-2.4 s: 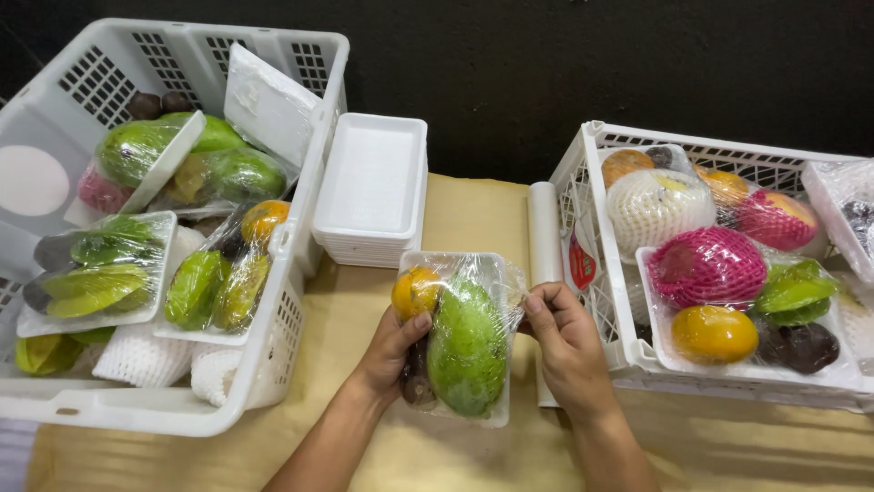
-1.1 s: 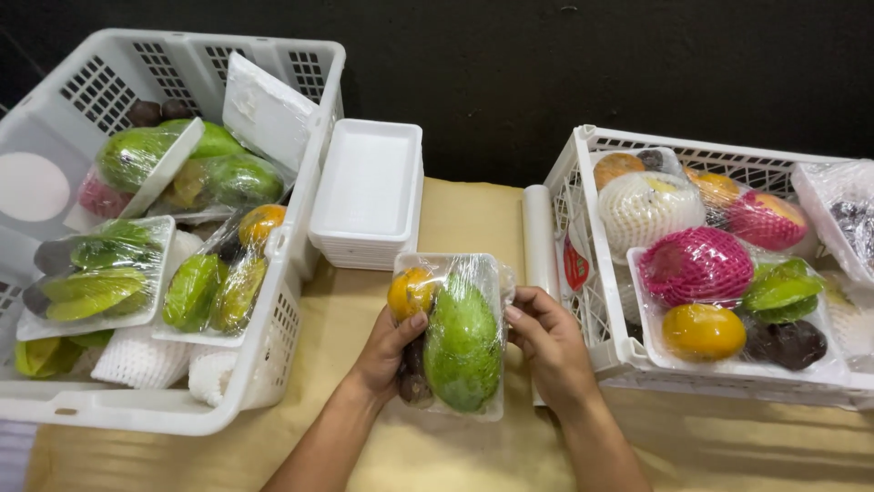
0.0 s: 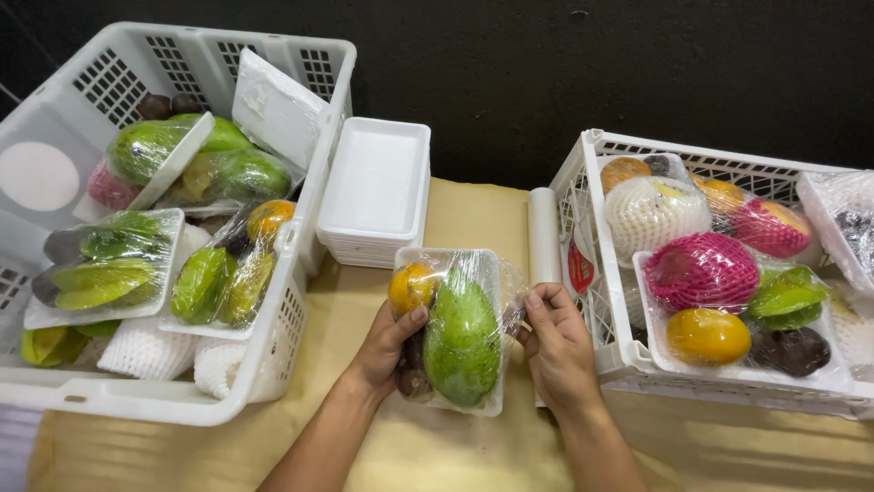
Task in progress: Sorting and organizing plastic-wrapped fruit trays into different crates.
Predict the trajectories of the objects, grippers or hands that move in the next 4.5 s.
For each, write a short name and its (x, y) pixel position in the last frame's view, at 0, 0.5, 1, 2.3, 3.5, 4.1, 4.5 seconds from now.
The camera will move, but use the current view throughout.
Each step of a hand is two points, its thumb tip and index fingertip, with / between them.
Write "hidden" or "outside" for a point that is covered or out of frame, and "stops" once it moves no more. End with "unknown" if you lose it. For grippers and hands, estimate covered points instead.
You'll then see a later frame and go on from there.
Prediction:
wrapped tray with green mango, orange and dark fruits: (448, 329) (446, 333) (444, 332) (445, 331) (445, 332) (452, 336) (460, 348)
left hand: (426, 311)/(445, 287) (427, 316)/(444, 291) (422, 310)/(440, 287) (420, 310)/(437, 294) (425, 314)/(434, 290) (447, 315)/(448, 292) (449, 331)/(463, 295)
right hand: (531, 300)/(532, 302) (533, 302)/(534, 309) (534, 299)/(535, 305) (527, 294)/(528, 325) (522, 301)/(519, 294) (534, 289)/(529, 299) (530, 295)/(519, 305)

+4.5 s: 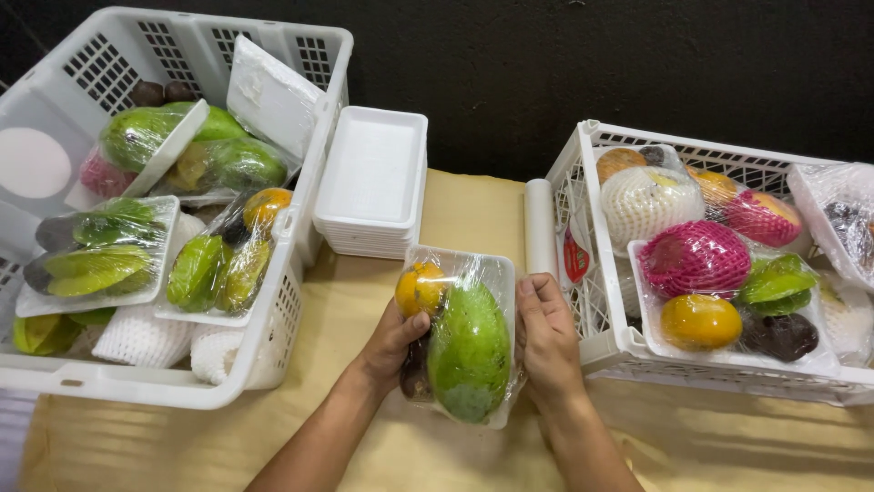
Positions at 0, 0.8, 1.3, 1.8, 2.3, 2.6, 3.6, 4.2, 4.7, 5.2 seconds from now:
wrapped tray with green mango, orange and dark fruits: (457, 335) (463, 344) (451, 333) (453, 332) (405, 290) (409, 291) (409, 293) (402, 289) (448, 277) (461, 346)
left hand: (446, 317)/(460, 283) (436, 320)/(461, 298) (408, 301)/(457, 287) (426, 307)/(450, 291) (340, 278)/(393, 247) (354, 284)/(394, 250) (348, 281)/(393, 255) (333, 279)/(392, 253) (357, 308)/(417, 254) (371, 300)/(446, 287)
right hand: (526, 283)/(515, 293) (523, 291)/(525, 283) (518, 299)/(506, 269) (530, 307)/(472, 273) (503, 320)/(458, 293) (483, 317)/(478, 320) (481, 314)/(474, 323) (459, 360)/(450, 286) (541, 289)/(504, 264) (548, 282)/(482, 286)

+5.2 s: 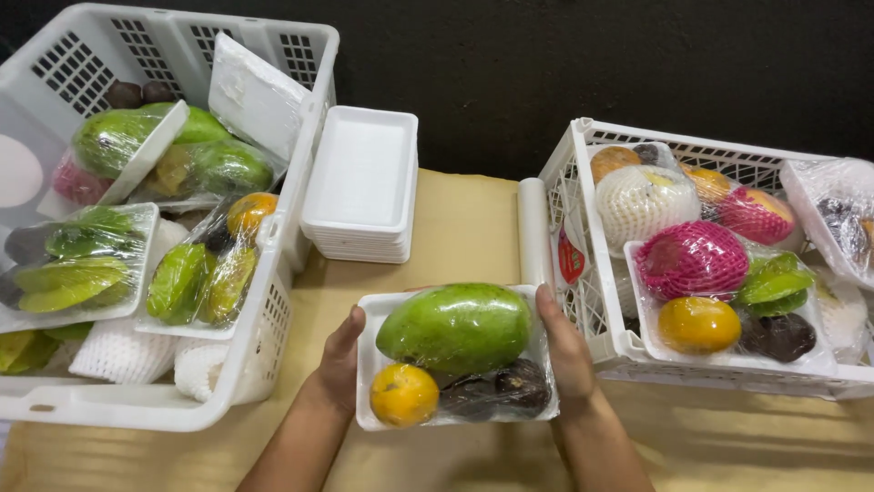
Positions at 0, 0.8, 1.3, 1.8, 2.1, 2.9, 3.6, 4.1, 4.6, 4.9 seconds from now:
wrapped tray with green mango, orange and dark fruits: (456, 355) (447, 342) (451, 342) (447, 341) (447, 341) (454, 341) (435, 312) (478, 305) (483, 320) (458, 338)
left hand: (361, 310)/(440, 294) (364, 297)/(414, 292) (373, 296)/(421, 289) (366, 293)/(416, 286) (362, 297)/(411, 288) (370, 292)/(429, 288) (339, 283)/(396, 270) (417, 328)/(437, 314) (422, 323)/(467, 284) (420, 327)/(458, 308)
right hand: (545, 287)/(477, 292) (547, 285)/(532, 306) (560, 284)/(536, 290) (550, 286)/(528, 301) (547, 286)/(529, 303) (511, 302)/(513, 296) (452, 387)/(448, 330) (563, 296)/(507, 257) (561, 289)/(510, 266) (537, 294)/(487, 270)

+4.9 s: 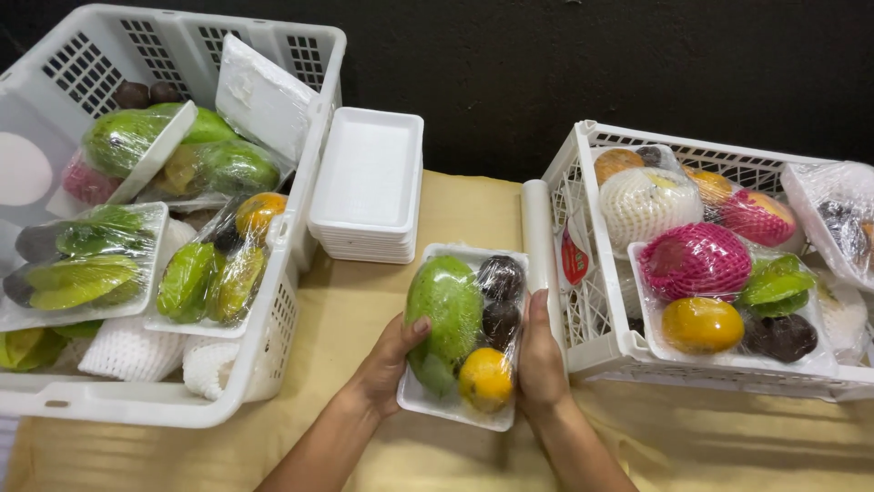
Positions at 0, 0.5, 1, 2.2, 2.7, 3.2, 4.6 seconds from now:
wrapped tray with green mango, orange and dark fruits: (463, 335) (435, 303) (435, 302) (405, 285) (434, 299) (448, 308) outside
left hand: (427, 324)/(463, 305) (400, 320)/(425, 273) (411, 328)/(435, 273) (361, 314)/(387, 267) (383, 299)/(410, 261) (401, 297)/(419, 257) outside/(834, 240)
right hand: (541, 291)/(491, 268) (505, 315)/(510, 318) (494, 315)/(501, 311) (485, 329)/(482, 336) (485, 330)/(486, 273) (487, 312)/(492, 274) outside

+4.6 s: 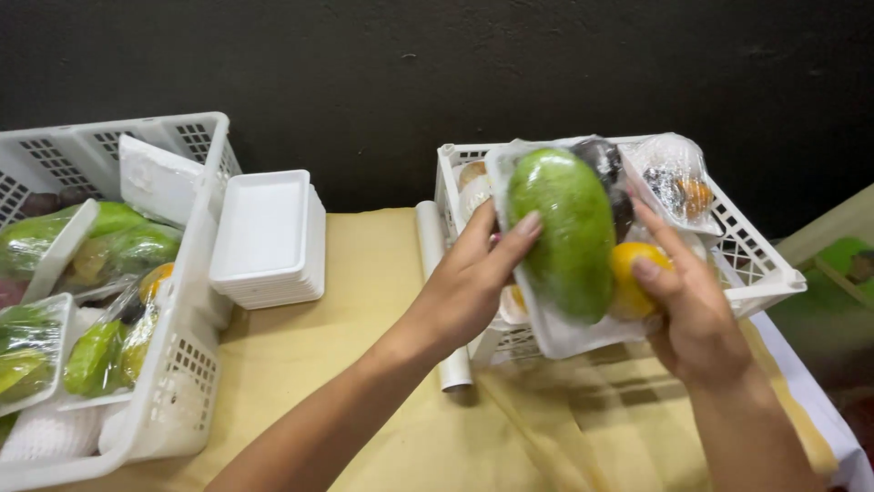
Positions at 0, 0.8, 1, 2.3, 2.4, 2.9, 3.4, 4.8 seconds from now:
wrapped tray with green mango, orange and dark fruits: (580, 243) (757, 255) (751, 245) (703, 254) stops
left hand: (533, 218)/(546, 203) (741, 213)/(682, 230) (762, 240)/(707, 250) (781, 305)/(715, 295) (776, 303)/(733, 304) (679, 405)/(663, 358) (339, 345)/(330, 322) (338, 356)/(332, 332)
right hand: (643, 262)/(630, 207) (825, 246)/(772, 216) (803, 217)/(788, 209) (739, 201)/(737, 203) (766, 189)/(744, 199) (802, 205)/(803, 201) (538, 398)/(545, 380) (352, 398)/(352, 366)

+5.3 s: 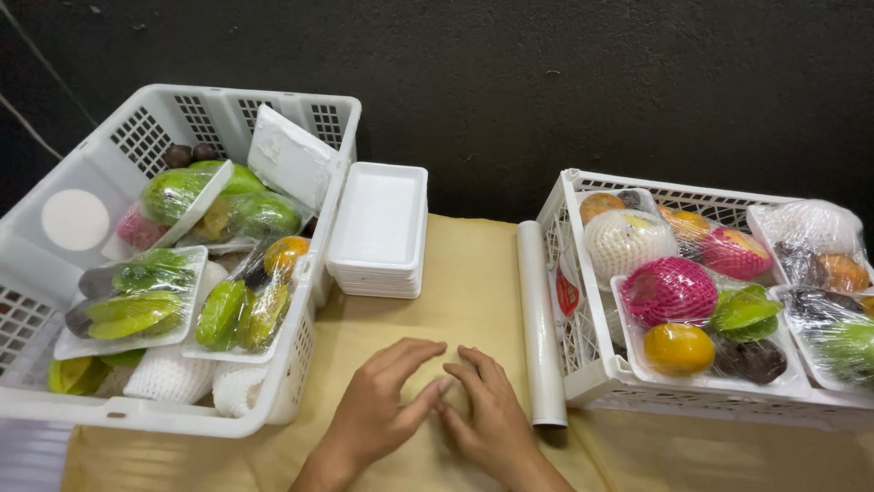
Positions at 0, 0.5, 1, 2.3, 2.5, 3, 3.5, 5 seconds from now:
wrapped tray with two starfruits, orange and dark fruits: (251, 299) (251, 299) (249, 302) (234, 286) (236, 283) (243, 251) (413, 272) (436, 372)
left hand: (447, 380)/(445, 350) (216, 344)/(214, 306) (205, 329)/(178, 346) (216, 326)/(212, 348) (205, 311)/(202, 338) (214, 311)/(208, 331) (328, 372)/(300, 300) (421, 317)/(462, 318)
right hand: (442, 404)/(447, 367) (356, 310)/(361, 269) (258, 242)/(284, 229) (212, 239)/(282, 243) (212, 232)/(250, 220) (223, 209)/(266, 169) (479, 234)/(488, 206) (486, 339)/(479, 316)

